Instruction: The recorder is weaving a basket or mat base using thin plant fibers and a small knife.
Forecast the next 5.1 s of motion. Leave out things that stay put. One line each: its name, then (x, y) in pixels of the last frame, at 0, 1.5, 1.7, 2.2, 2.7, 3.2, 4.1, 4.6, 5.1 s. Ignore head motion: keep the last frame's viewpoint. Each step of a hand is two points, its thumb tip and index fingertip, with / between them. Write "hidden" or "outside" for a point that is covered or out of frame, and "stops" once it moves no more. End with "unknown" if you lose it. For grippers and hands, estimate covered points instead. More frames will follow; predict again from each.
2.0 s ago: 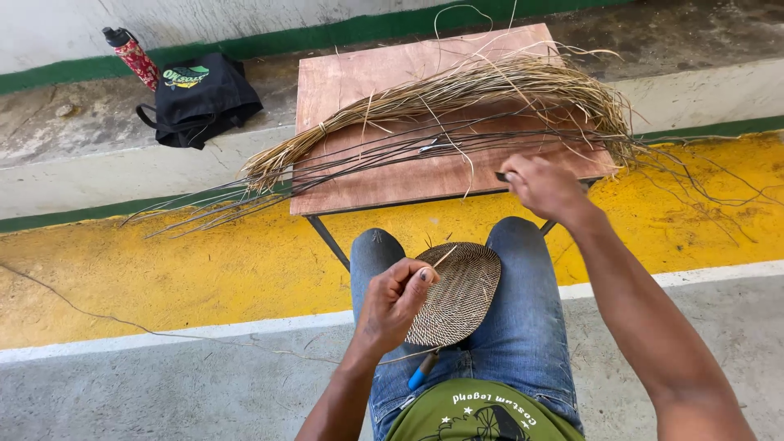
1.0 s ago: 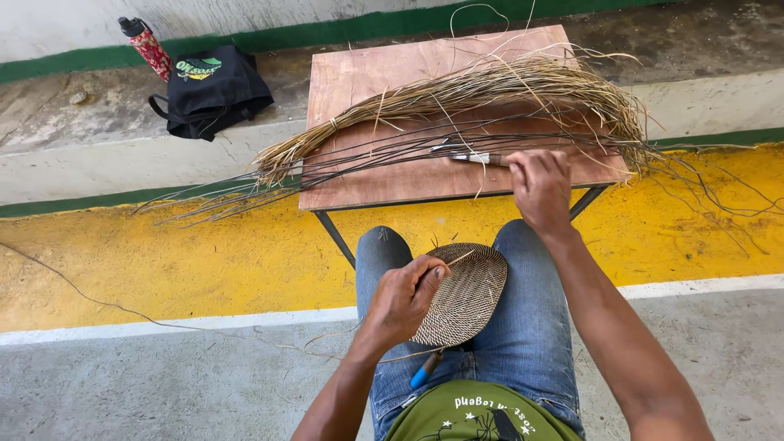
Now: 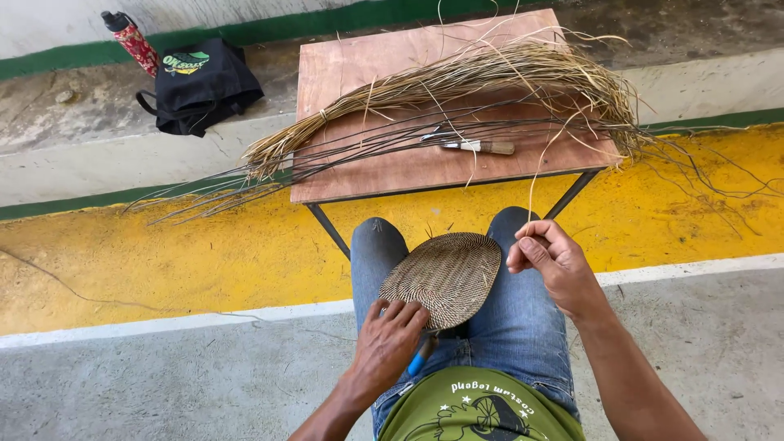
round woven basket base: (441, 282) (463, 242) (465, 242) (466, 245) (470, 250) (471, 250) (468, 245) (458, 246) (451, 245)
blue-handled awl: (420, 356) (534, 245) (524, 236) (524, 239) (534, 254) (537, 254) (529, 221) hidden hidden
long pale fiber strand: (532, 202) (546, 175) (528, 159) (521, 161) (526, 173) (527, 175) (507, 180) (493, 183) (536, 244)
left hand: (420, 332)/(424, 315) (464, 207)/(462, 200) (463, 211)/(464, 203) (470, 213)/(466, 210) (480, 232)/(476, 225) (480, 233)/(478, 221) (471, 230)/(483, 212) (469, 210)/(475, 202) (455, 219)/(471, 204)
right hand: (526, 241)/(519, 238) (510, 208)/(507, 202) (500, 192)/(496, 187) (498, 195)/(494, 191) (504, 211)/(500, 207) (505, 212)/(501, 210) (492, 217)/(486, 211) (477, 222)/(483, 207) (634, 275)/(640, 288)

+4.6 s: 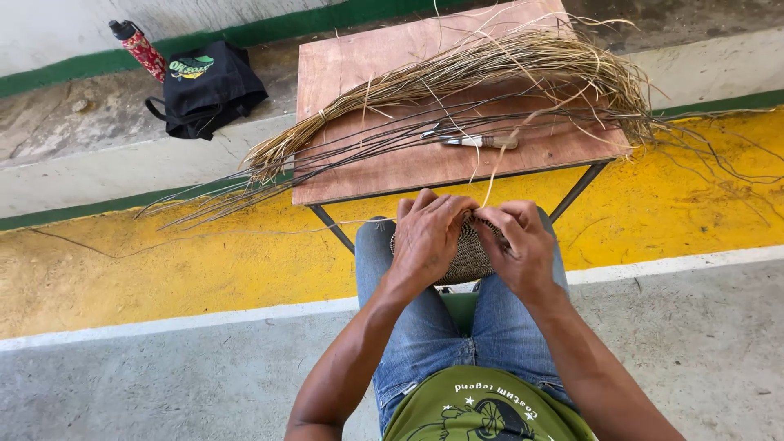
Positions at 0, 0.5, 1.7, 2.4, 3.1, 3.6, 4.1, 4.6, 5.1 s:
blue-handled awl: hidden hidden (599, 204) (541, 241) (713, 295) hidden hidden hidden hidden
long pale fiber strand: (491, 186) (533, 252) (524, 210) (524, 227) (605, 270) (568, 253) (531, 237) (494, 220) (547, 236)
left hand: (467, 214)/(473, 206) (454, 223)/(470, 207) (468, 237)/(474, 225) (464, 219)/(467, 209) (460, 232)/(467, 219) (476, 246)/(470, 237) stops
right hand: (476, 227)/(481, 212) (634, 285)/(639, 299) (562, 183)/(567, 177) (502, 216)/(500, 207) outside/(763, 323) unknown

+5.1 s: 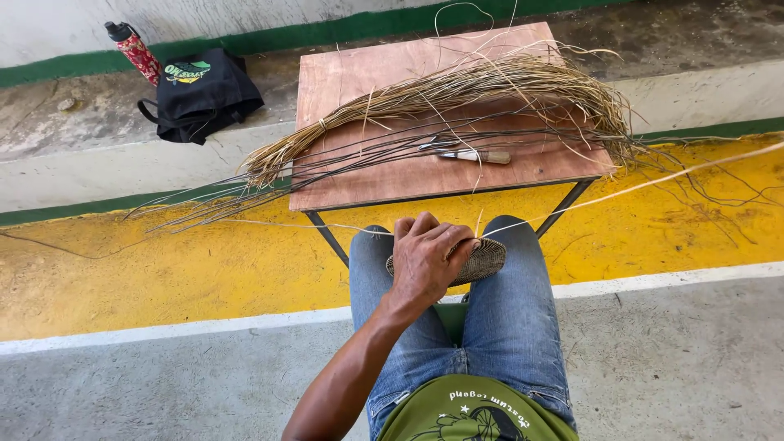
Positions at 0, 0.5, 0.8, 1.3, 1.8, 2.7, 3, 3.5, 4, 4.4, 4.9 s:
blue-handled awl: hidden hidden (538, 252) (521, 234) (505, 229) (514, 224) (516, 220) (580, 266) (741, 382) (564, 228) (505, 218)
long pale fiber strand: (545, 241) (583, 254) (569, 325) (536, 284) (507, 307) (518, 136) (464, 184) (456, 185) (563, 321) (583, 255) (459, 218)
left hand: (479, 245)/(471, 238) (463, 244)/(473, 234) (460, 247)/(471, 234) (465, 246)/(465, 239) (457, 237)/(465, 221) (458, 235)/(471, 222) (455, 230)/(472, 214) (453, 221)/(467, 206) (457, 220)/(471, 202) (459, 234)/(457, 228) (453, 242)/(454, 231)

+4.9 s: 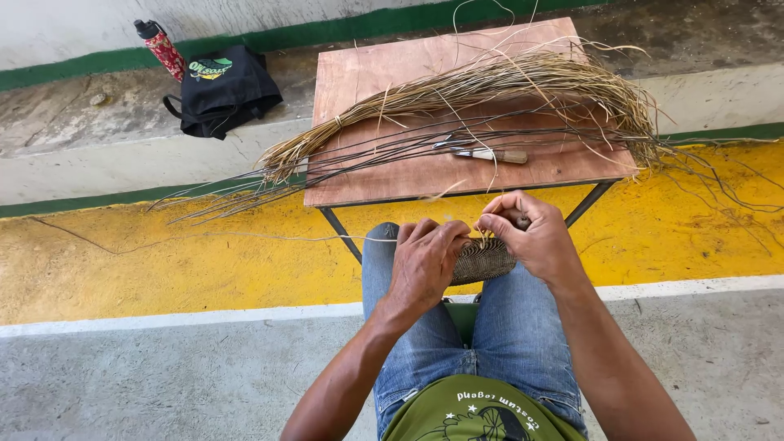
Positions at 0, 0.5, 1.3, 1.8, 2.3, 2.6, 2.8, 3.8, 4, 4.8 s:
blue-handled awl: (519, 222) (521, 224) (517, 228) (512, 229) (514, 224) (514, 225) (519, 226) (505, 272) (526, 266) (524, 187)
long pale fiber strand: (472, 220) (472, 226) (446, 185) (448, 188) (451, 188) (430, 178) (463, 188) (442, 175) (500, 176) (488, 198)
left hand: (465, 244)/(466, 233) (463, 243)/(469, 232) (468, 249)/(475, 235) (469, 251)/(479, 234) (470, 250)/(476, 236) (473, 249)/(478, 236) (471, 249)/(476, 236) (471, 237)/(477, 213) (470, 237)/(483, 209) (472, 239)/(479, 223)
right hand: (486, 218)/(487, 213) (488, 225)/(487, 219) (487, 225)/(481, 212) (481, 229)/(475, 220) (484, 237)/(484, 236) (486, 236)/(482, 234) (488, 234)/(482, 229) (478, 251)/(483, 235) (497, 243)/(502, 234) (497, 173)/(497, 173)

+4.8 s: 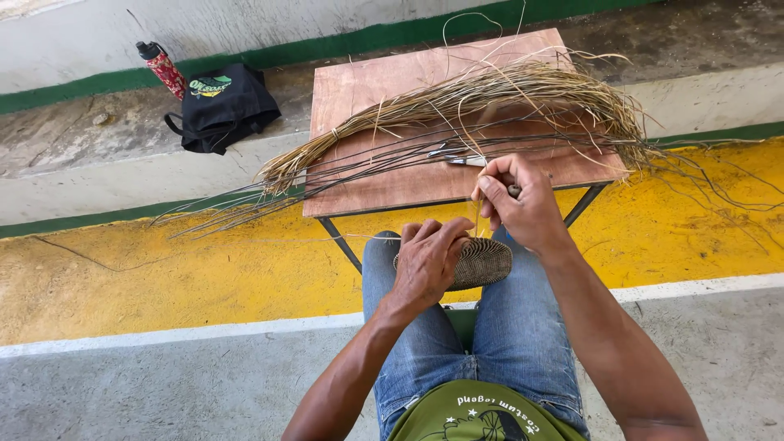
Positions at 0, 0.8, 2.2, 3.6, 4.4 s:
blue-handled awl: (512, 190) hidden (511, 228) (530, 224) (516, 244)
long pale fiber strand: (478, 202) (474, 219) (460, 229) (473, 238) (481, 216)
left hand: (464, 242)/(471, 226) (455, 228)/(473, 210) (440, 253)/(454, 220) (461, 249)/(464, 239) (460, 248)/(464, 237)
right hand: (485, 177)/(486, 177) (476, 256)/(474, 251) (478, 227)/(472, 222) (495, 215)/(485, 203) (499, 234)/(493, 221)

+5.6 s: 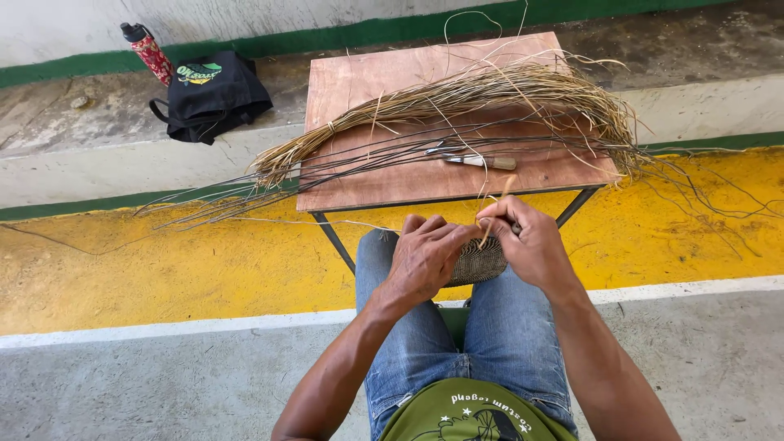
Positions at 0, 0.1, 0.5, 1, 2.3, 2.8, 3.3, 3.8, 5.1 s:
blue-handled awl: (516, 229) (515, 226) (516, 256) (528, 286) (526, 258) (534, 215) (521, 249) (608, 306) (772, 314)
long pale fiber strand: (497, 208) (499, 207) (491, 194) (500, 209) (508, 193) (517, 173) (485, 182) (522, 255) (546, 330)
left hand: (464, 245)/(480, 230) (460, 246)/(486, 229) (456, 239)/(478, 222) (455, 236)/(478, 216) (479, 230)/(490, 217) (472, 232)/(486, 221) (471, 228)/(491, 213) (467, 232)/(493, 213) (474, 226)/(472, 220)
right hand: (487, 221)/(484, 217) (486, 218)/(483, 216) (495, 231)/(499, 220) (494, 260)/(495, 255) (499, 229)/(506, 225) (503, 206)/(506, 202) (497, 220)/(502, 209) (590, 292)/(594, 304) outside/(753, 180)

